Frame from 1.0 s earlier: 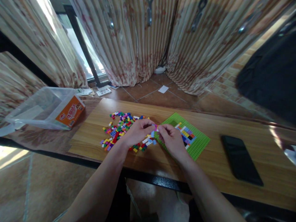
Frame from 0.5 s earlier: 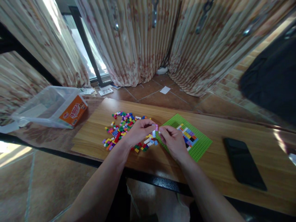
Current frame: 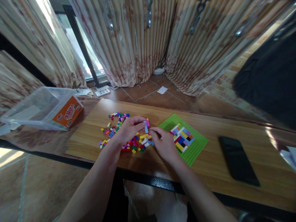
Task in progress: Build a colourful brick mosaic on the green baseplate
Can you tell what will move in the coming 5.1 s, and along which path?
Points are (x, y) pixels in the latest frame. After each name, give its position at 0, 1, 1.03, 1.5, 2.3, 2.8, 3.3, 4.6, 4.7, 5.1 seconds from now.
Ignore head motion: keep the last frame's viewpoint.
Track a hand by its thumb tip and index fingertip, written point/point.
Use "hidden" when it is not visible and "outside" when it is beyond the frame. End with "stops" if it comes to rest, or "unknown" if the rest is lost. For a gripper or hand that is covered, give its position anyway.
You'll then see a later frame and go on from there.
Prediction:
long light blue brick: (146, 128) (143, 124) (143, 124) (155, 127) (156, 126) (157, 126) (160, 128) (188, 134) (188, 134) (184, 135)
left hand: (150, 125)/(149, 125) (145, 122)/(145, 119) (146, 122)/(145, 119) (153, 125)/(154, 120) (213, 197)/(200, 184) (213, 198)/(199, 184) (212, 200)/(191, 191) (165, 140)/(166, 131) stops
right hand: (150, 131)/(147, 131) (151, 132)/(149, 125) (151, 131)/(149, 125) (156, 130)/(152, 127) (156, 132)/(151, 127) (158, 130)/(155, 125) (162, 131)/(158, 128) (189, 135)/(188, 137) (188, 135)/(188, 137) (187, 138)/(187, 137)

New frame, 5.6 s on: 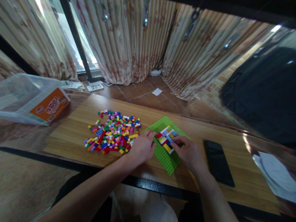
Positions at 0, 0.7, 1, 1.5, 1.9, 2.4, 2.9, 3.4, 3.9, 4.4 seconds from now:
small light blue brick: hidden hidden hidden hidden hidden hidden (139, 143) (139, 143) (139, 143) (176, 129)
left hand: (154, 143)/(156, 135) (154, 144)/(156, 136) (154, 144)/(156, 137) (155, 144)/(156, 137) (155, 144)/(156, 138) (155, 144)/(156, 137) (131, 127)/(136, 128) (127, 133)/(133, 135) (119, 125)/(124, 125) (124, 130)/(128, 129)
right hand: (172, 143)/(172, 142) (173, 142)/(172, 140) (172, 142)/(171, 139) (171, 142)/(171, 140) (171, 142)/(171, 140) (171, 142)/(172, 139) (177, 134)/(175, 134) (145, 147)/(141, 145) (139, 145)/(136, 141) (173, 131)/(175, 128)

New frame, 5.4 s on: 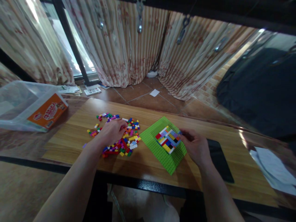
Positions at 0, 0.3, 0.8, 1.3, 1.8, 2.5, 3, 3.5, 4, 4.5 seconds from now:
left hand: (124, 129)/(125, 131) (125, 129)/(127, 130) (126, 128)/(127, 130) (126, 128)/(127, 131) (126, 129)/(127, 130) (124, 129)/(127, 130) (114, 127)/(123, 126) (103, 124)/(112, 119) (95, 130)/(101, 129) (97, 141)/(100, 136)
right hand: (179, 135)/(178, 130) (175, 136)/(174, 133) (173, 136)/(172, 133) (180, 139)/(179, 136) (178, 139)/(177, 135) (178, 140)/(177, 135) (183, 131)/(183, 129) (140, 146)/(138, 138) (140, 148)/(136, 143) (140, 148)/(137, 143)

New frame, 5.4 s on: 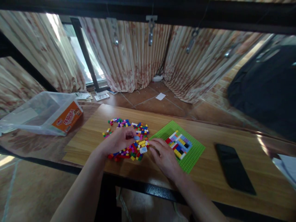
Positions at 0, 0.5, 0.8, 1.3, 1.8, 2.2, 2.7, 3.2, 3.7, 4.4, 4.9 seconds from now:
light blue brick: (137, 138) (154, 145) (166, 148) (176, 145) (176, 144) (174, 145) (174, 143) (173, 144) (171, 144) (173, 142) (168, 141)
left hand: (137, 141)/(136, 141) (153, 147)/(154, 147) (159, 147)/(163, 146) (161, 148)/(166, 145) (160, 147)/(165, 145) (160, 147)/(164, 146) (160, 147)/(165, 147) (160, 147)/(165, 147) (161, 148)/(169, 141) (166, 153)/(171, 146) (163, 145)/(170, 138)
right hand: (151, 148)/(146, 143) (155, 149)/(152, 143) (164, 151)/(163, 146) (177, 147)/(177, 143) (179, 145)/(178, 142) (173, 148)/(177, 148) (172, 148)/(177, 146) (173, 147)/(176, 145) (171, 145)/(173, 144) (172, 145)/(172, 145) (180, 141)/(180, 140)

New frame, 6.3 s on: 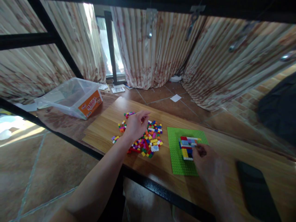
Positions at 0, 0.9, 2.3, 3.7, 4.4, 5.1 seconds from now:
small orange brick: hidden hidden hidden (169, 143) (176, 149) (198, 147)
left hand: (148, 118)/(151, 114) (148, 119)/(152, 116) (144, 132)/(150, 132) (170, 141)/(169, 143) (178, 147)/(176, 143) (173, 141)/(172, 140)
right hand: (195, 148)/(197, 146) (158, 148)/(155, 148) (165, 148)/(161, 145) (168, 146)/(167, 138) (177, 151)/(173, 148) (200, 148)/(197, 146)

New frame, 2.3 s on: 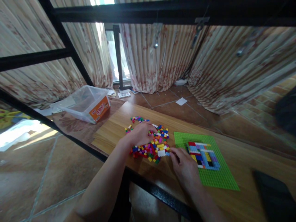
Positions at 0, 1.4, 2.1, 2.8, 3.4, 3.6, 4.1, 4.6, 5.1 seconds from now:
small orange brick: hidden (176, 149) (185, 155) (208, 153) stops
left hand: (151, 137)/(157, 136) (178, 146)/(177, 148) (187, 153)/(184, 148) (181, 147)/(180, 146) (179, 147)/(179, 146) (179, 147)/(179, 146) (179, 146)/(178, 146) (179, 146)/(178, 146) (177, 144)/(177, 144)
right hand: (172, 153)/(169, 150) (176, 151)/(175, 144) (185, 157)/(182, 154) (211, 155)/(207, 152) (212, 154)/(208, 150) (213, 152)/(211, 148) (210, 150)/(210, 147) (208, 150)/(208, 144) (221, 148)/(221, 143)

